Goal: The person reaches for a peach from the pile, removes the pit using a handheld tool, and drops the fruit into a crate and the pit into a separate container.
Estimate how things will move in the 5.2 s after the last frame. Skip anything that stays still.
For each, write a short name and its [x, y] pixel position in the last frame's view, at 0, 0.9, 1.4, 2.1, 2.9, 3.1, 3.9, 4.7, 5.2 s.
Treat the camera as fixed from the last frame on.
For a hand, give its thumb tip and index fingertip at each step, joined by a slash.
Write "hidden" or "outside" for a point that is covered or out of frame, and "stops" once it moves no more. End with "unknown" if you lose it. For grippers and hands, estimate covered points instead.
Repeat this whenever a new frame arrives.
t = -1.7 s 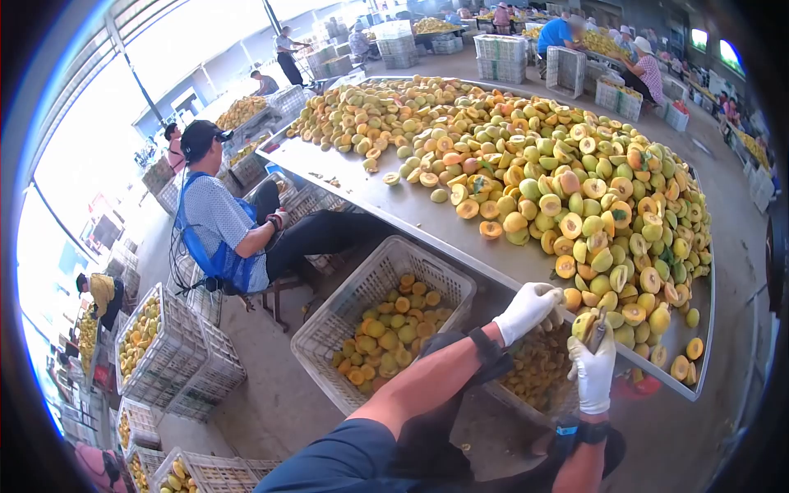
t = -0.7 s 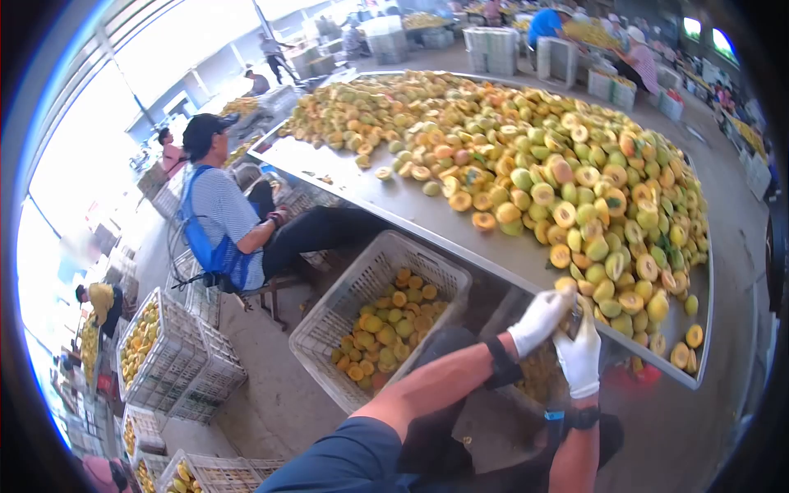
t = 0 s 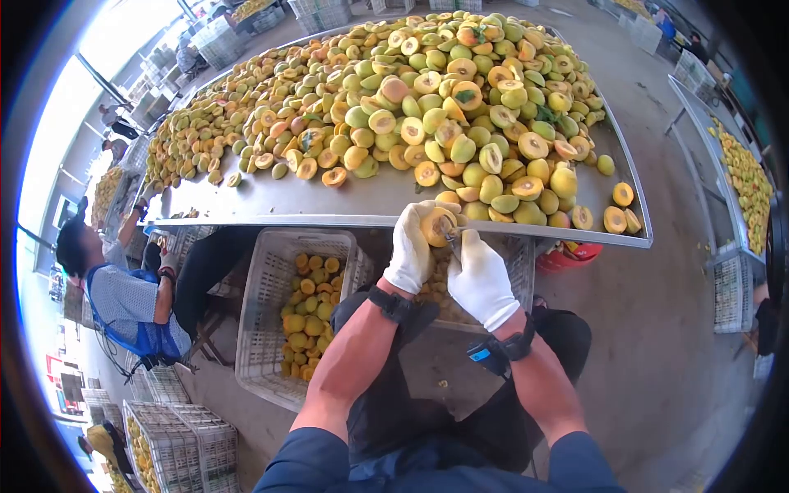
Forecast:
metal pitting tool: [454, 240] [454, 251] [443, 259] [442, 266] [431, 258] [434, 262] [454, 290] [473, 264] [481, 258]
yellow peach half: [438, 226] [443, 231] [434, 222] [430, 226] [430, 224] [431, 227] [432, 242] [285, 289] hidden
left hand: [425, 206]/[454, 207] [438, 210]/[452, 226] [434, 200]/[437, 197] [437, 218]/[444, 207] [435, 210]/[443, 215] [437, 218]/[438, 228] [436, 221]/[448, 227] [294, 279]/[281, 265] [462, 243]/[467, 223]
right hand: [455, 258]/[463, 246] [447, 269]/[450, 258] [429, 269]/[438, 255] [430, 285]/[427, 267] [429, 281]/[428, 270] [429, 287]/[428, 276] [457, 317]/[448, 305] [491, 293]/[474, 254] [497, 279]/[493, 256]

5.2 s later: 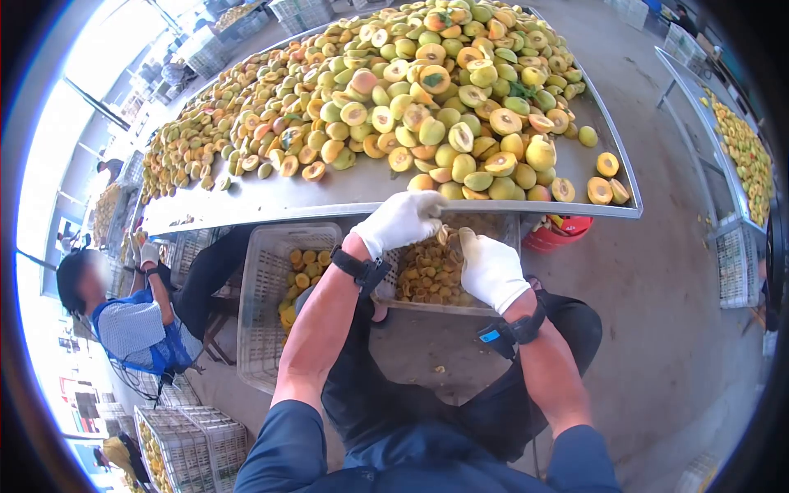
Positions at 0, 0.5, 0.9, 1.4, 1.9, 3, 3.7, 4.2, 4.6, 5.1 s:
metal pitting tool: [455, 237] [474, 246] [467, 236] [427, 228] [423, 225] [421, 236] [402, 240] [404, 242] [408, 242] [400, 248]
orange peach half: [422, 185] [422, 185] [424, 183] [408, 204] [407, 208] [411, 219] [388, 217] [393, 217] [397, 213] [395, 226]
left hand: [432, 223]/[436, 203] [423, 207]/[424, 202] [423, 184]/[418, 178] [386, 206]/[419, 181] [389, 190]/[420, 186] [411, 202]/[422, 209] [378, 200]/[398, 204] [383, 194]/[404, 201] [394, 204]/[408, 205] [394, 207]/[406, 216]
right hand: [472, 257]/[468, 235] [479, 264]/[480, 250] [478, 254]/[479, 240] [429, 247]/[438, 230] [424, 240]/[433, 232] [424, 256]/[427, 235] [403, 259]/[405, 243] [404, 256]/[404, 242] [408, 269]/[404, 254] [405, 275]/[401, 261]

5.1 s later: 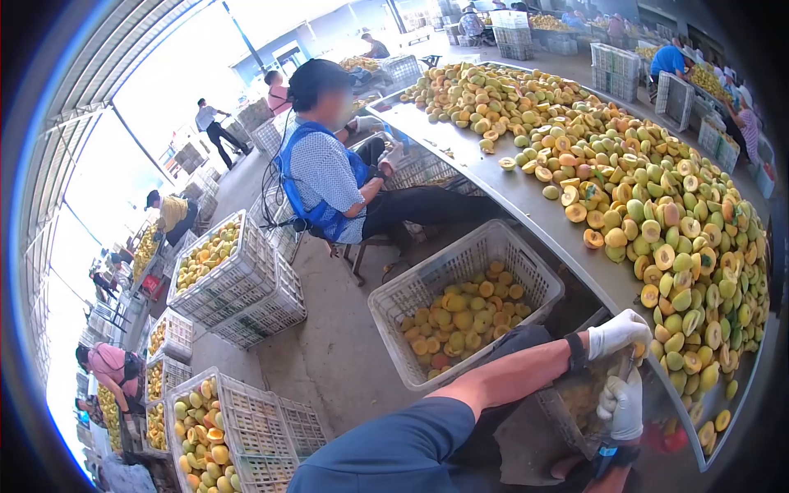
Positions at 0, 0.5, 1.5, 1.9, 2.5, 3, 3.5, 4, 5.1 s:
orange peach half: [637, 348] [638, 348] [641, 347] [644, 350] [647, 346] [645, 349] [635, 353] [630, 338] [614, 315]
left hand: [650, 337]/[646, 348] [645, 333]/[643, 343] [651, 328]/[651, 340] [654, 335]/[653, 348] [658, 323]/[656, 335] [659, 326]/[654, 337] [655, 343]/[649, 351] [643, 327]/[645, 333] [628, 296]/[631, 301]
right hand: [611, 383]/[617, 372] [606, 368]/[613, 358] [614, 373]/[618, 361] [621, 385]/[623, 380] [619, 368]/[624, 355] [622, 380]/[627, 375] [617, 380]/[623, 373] [616, 374]/[620, 367] [614, 393]/[617, 379]

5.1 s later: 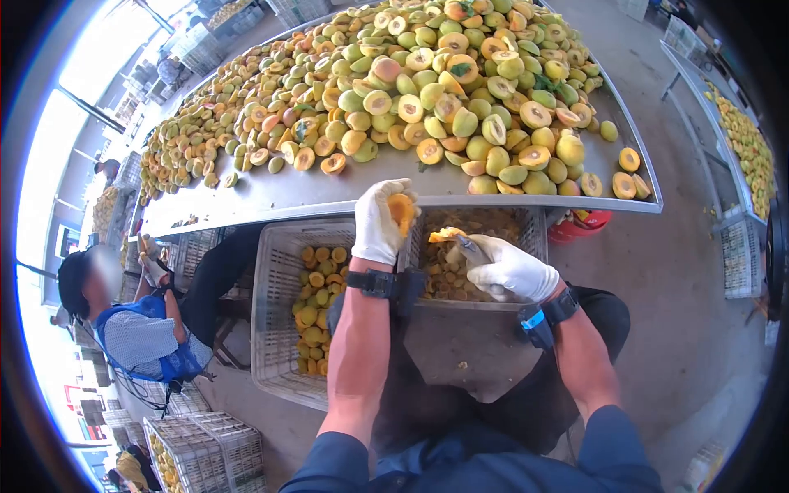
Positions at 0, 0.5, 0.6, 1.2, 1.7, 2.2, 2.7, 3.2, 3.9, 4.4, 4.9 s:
metal pitting tool: [471, 250] [479, 243] [480, 240] [501, 229] [501, 235] [494, 234] [495, 214] [467, 209] [462, 210] [459, 211] [462, 225]
orange peach half: [401, 212] [454, 237] [446, 230] [427, 221] [282, 293] hidden hidden hidden hidden hidden hidden
yellow peach half: [429, 150] [429, 150] [429, 150] [429, 150] [429, 150] [432, 158] [437, 168] [437, 191] [447, 191] [449, 194] [454, 200]
peach pit with orange flesh: [446, 234] [468, 235] [464, 224] hidden hidden hidden hidden hidden hidden hidden hidden
left hand: [394, 185]/[406, 182] [465, 236]/[469, 220] [467, 233]/[468, 219] [440, 215]/[435, 222] [295, 250]/[287, 249] [430, 153]/[412, 151] [448, 168]/[440, 176] [418, 168]/[450, 172] [424, 166]/[457, 174] [430, 177]/[454, 180] [449, 178]/[463, 190]
right hand: [472, 274]/[462, 258] [488, 261]/[484, 241] [491, 256]/[487, 236] [516, 244]/[515, 232] [518, 248]/[516, 235] [508, 247]/[505, 239] [504, 242]/[500, 217] [472, 231]/[474, 196] [457, 228]/[466, 212] [458, 230]/[465, 210] [458, 242]/[462, 224]

